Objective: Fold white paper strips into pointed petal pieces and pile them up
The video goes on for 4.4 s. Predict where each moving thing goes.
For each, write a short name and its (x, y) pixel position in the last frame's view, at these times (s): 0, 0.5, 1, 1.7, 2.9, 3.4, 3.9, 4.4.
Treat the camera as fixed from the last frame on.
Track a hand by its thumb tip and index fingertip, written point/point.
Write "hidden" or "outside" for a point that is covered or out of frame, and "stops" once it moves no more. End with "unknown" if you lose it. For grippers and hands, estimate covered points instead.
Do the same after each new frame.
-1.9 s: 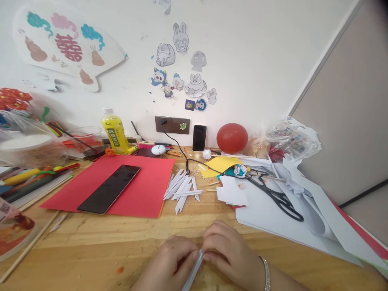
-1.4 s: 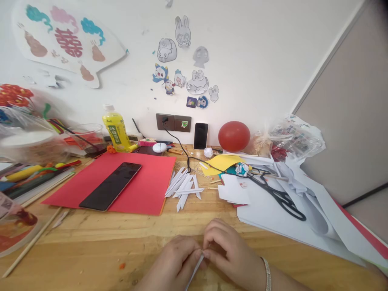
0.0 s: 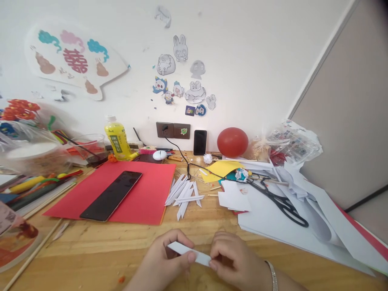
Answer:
folded white paper petal: (190, 253) (194, 264) (196, 252) (186, 236) hidden hidden hidden hidden
left hand: (198, 250)/(190, 250) (197, 250)/(186, 272) (183, 235)/(196, 244) (193, 237)/(186, 255) (189, 193)/(185, 185) (181, 180)/(177, 175) (176, 214)/(178, 193) (178, 225)/(189, 211)
right hand: (209, 259)/(216, 270) (203, 284)/(213, 290) (210, 262)/(218, 275) (198, 268)/(202, 271) (212, 234)/(203, 233) (213, 232)/(203, 230) (231, 205)/(222, 203) (229, 204)/(222, 207)

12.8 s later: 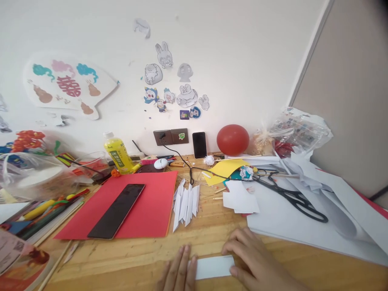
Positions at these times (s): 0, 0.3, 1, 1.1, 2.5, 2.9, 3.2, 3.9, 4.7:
white rectangular paper slip: (213, 267) (211, 265) (216, 276) (216, 281) (211, 258) (209, 259) (209, 257) (220, 257) (218, 254)
right hand: (231, 264)/(225, 261) (233, 265)/(225, 260) (235, 267)/(231, 272) (235, 274)/(229, 276) (221, 276)/outside (219, 284)/outside outside/(217, 285) (235, 283)/(234, 289) (237, 273)/(235, 287)

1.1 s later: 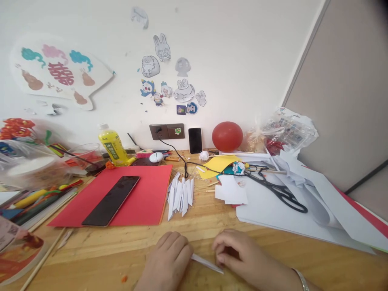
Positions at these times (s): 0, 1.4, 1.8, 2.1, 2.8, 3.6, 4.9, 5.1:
white rectangular paper slip: (204, 262) (200, 242) (199, 244) (198, 242) (209, 242) stops
right hand: (222, 257)/(216, 258) (209, 257)/(208, 274) (206, 264)/(202, 274) (207, 276)/(205, 266) (221, 264)/(220, 268) (223, 255)/(221, 267) (224, 260)/(226, 263) (220, 258)/(221, 259)

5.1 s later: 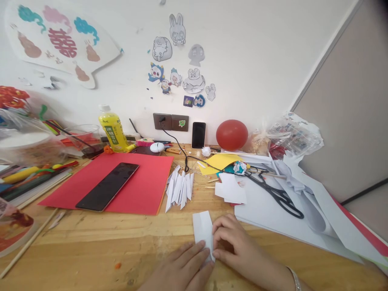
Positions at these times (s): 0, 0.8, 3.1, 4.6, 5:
white rectangular paper slip: (204, 235) (204, 237) (218, 264) (220, 271) (207, 257)
right hand: (214, 253)/(217, 255) (216, 249)/(216, 252) (215, 239)/(215, 244) (233, 261)/(220, 264) (221, 267)/(214, 271)

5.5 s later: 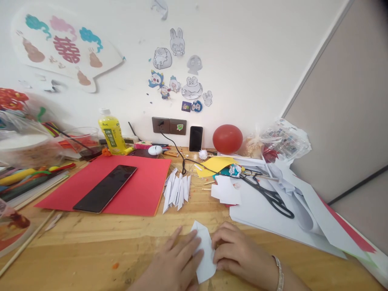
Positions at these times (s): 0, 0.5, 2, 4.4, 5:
white rectangular paper slip: (203, 251) (201, 245) (198, 248) (217, 275) (216, 274)
left hand: (196, 275)/(205, 258) (206, 282)/(214, 274) (206, 286)/(213, 273) (201, 279)/(210, 264) (198, 279)/(206, 262)
right hand: (214, 260)/(214, 268) (204, 264)/(213, 252) (213, 243)/(218, 236) (218, 255)/(204, 262) (220, 255)/(205, 252)

